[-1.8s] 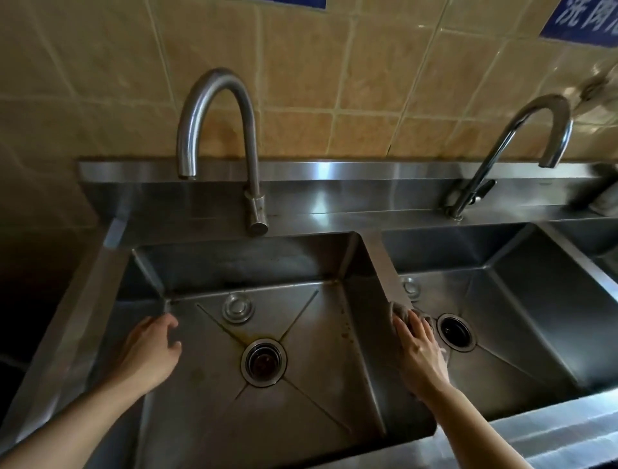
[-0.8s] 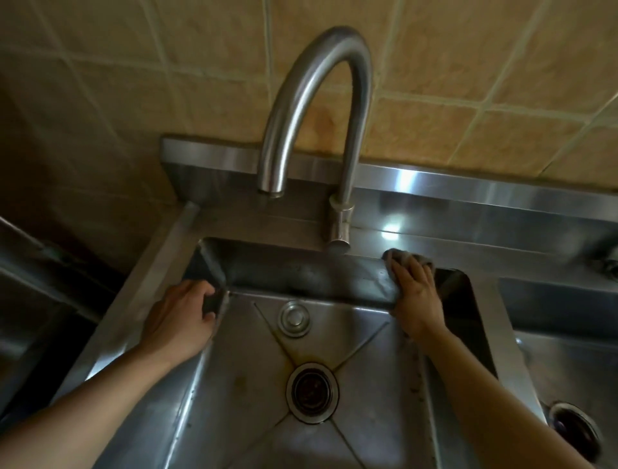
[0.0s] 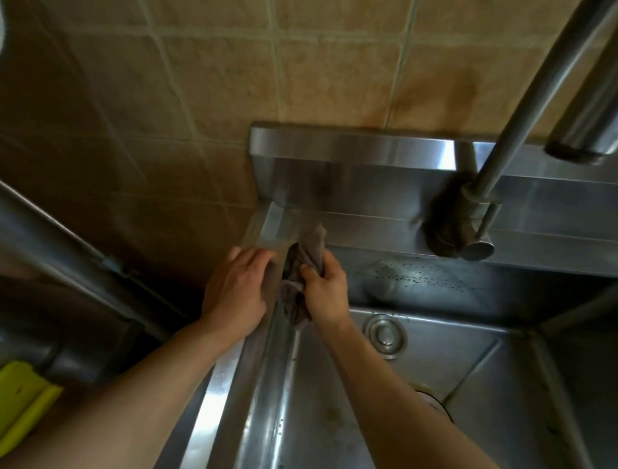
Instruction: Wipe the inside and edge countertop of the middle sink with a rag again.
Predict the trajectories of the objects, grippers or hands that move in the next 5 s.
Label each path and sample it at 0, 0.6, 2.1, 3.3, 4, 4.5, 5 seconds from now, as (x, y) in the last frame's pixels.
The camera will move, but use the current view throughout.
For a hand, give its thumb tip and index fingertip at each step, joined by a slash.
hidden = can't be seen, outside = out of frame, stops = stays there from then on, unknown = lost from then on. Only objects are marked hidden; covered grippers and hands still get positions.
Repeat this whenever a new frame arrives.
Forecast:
gray-brown rag: (301, 276) (297, 320) (272, 407) outside outside outside outside
left hand: (252, 290)/(271, 260) (252, 290)/(272, 266) (222, 405)/(238, 363) outside/(220, 427) outside outside outside
right hand: (300, 268)/(292, 259) (292, 314)/(294, 305) (268, 393)/(274, 367) outside outside outside outside

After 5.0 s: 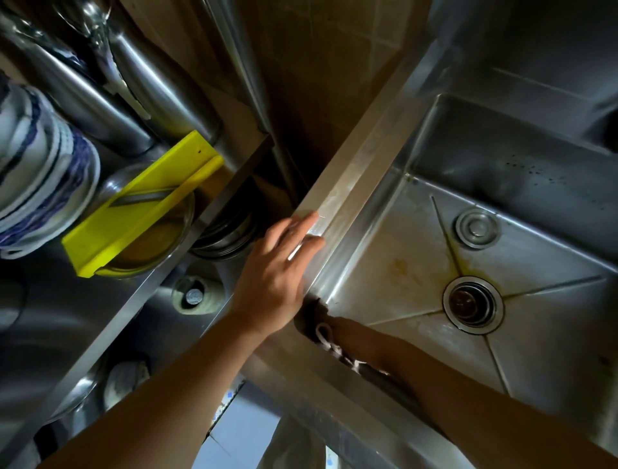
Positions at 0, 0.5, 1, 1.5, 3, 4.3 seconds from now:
gray-brown rag: (323, 331) (352, 349) (402, 388) (428, 403) outside outside
left hand: (288, 264)/(317, 242) (328, 324)/(337, 300) (328, 322)/(333, 303) (402, 356)/(398, 337) (535, 426)/(519, 407) outside/(615, 415)
right hand: (309, 327)/(309, 339) (353, 350)/(335, 347) (401, 388)/(391, 397) (420, 399)/(423, 418) outside outside

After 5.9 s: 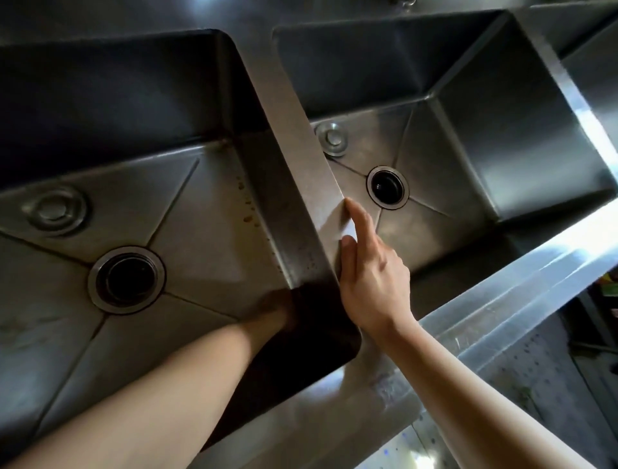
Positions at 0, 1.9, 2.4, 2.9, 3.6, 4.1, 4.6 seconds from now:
gray-brown rag: (288, 306) (288, 276) (276, 206) (274, 211) (264, 201) (253, 111) (249, 171)
left hand: (303, 315)/(299, 311) (279, 249)/(279, 244) (275, 183)/(273, 181) (273, 190)/(273, 192) (259, 173)/(253, 178) (246, 91)/(249, 84) (240, 145)/(239, 148)
right hand: (343, 238)/(341, 199) (331, 190)/(330, 154) (301, 124)/(296, 88) (285, 112)/(286, 76) (288, 109)/(283, 68) (285, 93)/(278, 67) (256, 64)/(246, 30)

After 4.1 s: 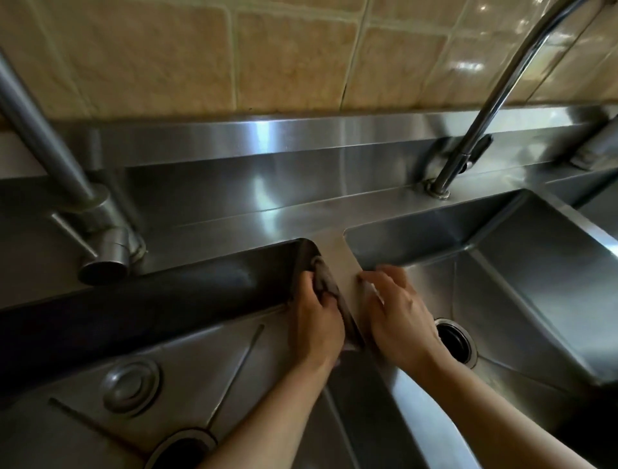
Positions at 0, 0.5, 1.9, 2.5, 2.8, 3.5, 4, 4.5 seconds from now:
gray-brown rag: (331, 295) (310, 330) (315, 364) (305, 347) (333, 403) outside outside outside
left hand: (325, 279)/(327, 273) (303, 306)/(300, 306) (308, 338)/(309, 352) (313, 342)/(304, 324) (328, 407)/(319, 365) outside/(363, 437) outside outside
right hand: (365, 286)/(355, 262) (335, 260)/(326, 235) (336, 262)/(328, 233) (339, 254)/(330, 232) (342, 259)/(331, 241) (386, 361)/(383, 321) (415, 407)/(401, 361) (362, 463)/(351, 427)

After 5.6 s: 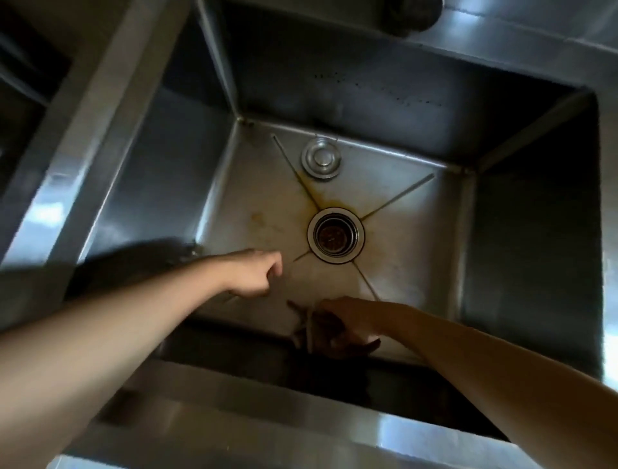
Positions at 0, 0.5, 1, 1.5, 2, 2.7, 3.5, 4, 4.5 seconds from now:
gray-brown rag: (326, 334) (361, 347) (231, 335) (182, 293) (218, 174) (247, 134) (372, 79) (247, 58) (277, 87)
left hand: (266, 280)/(281, 270) (181, 248)/(203, 227) (115, 205)/(122, 163) (123, 130)/(129, 100) (146, 75)/(150, 63) (174, 65)/(176, 37) (193, 6)/outside stops
right hand: (332, 342)/(319, 310) (355, 337)/(345, 323) (224, 330)/(225, 320) (178, 291)/(188, 282) (222, 173)/(226, 170) (246, 127)/(253, 121) (357, 70)/(372, 74) (231, 60)/(241, 61) (274, 86)/(291, 96)

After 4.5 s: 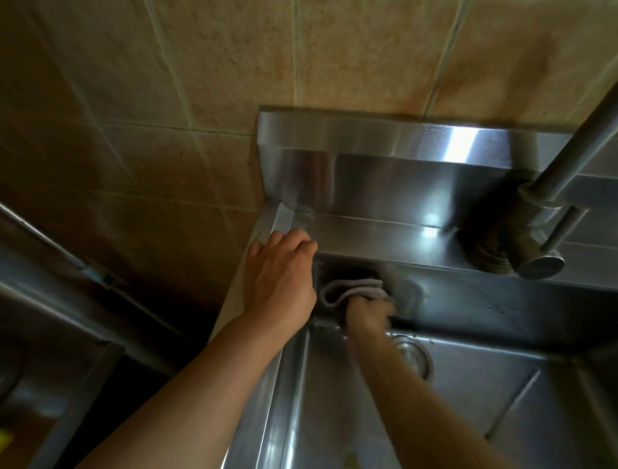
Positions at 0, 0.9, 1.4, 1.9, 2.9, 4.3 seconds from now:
gray-brown rag: (351, 293) (327, 299) (419, 311) (517, 372) (579, 385) outside
round metal drain stopper: (410, 358) (410, 358) (410, 358) (410, 358) (499, 459) (596, 441)
left hand: (307, 265)/(321, 222) (297, 276)/(313, 235) (318, 307)/(327, 263) (425, 385)/(393, 332) outside/(474, 424) (430, 326)/(443, 266)
right hand: (352, 295)/(365, 298) (316, 305)/(317, 296) (415, 311)/(410, 299) (518, 359)/(517, 348) (591, 379)/(590, 363) outside

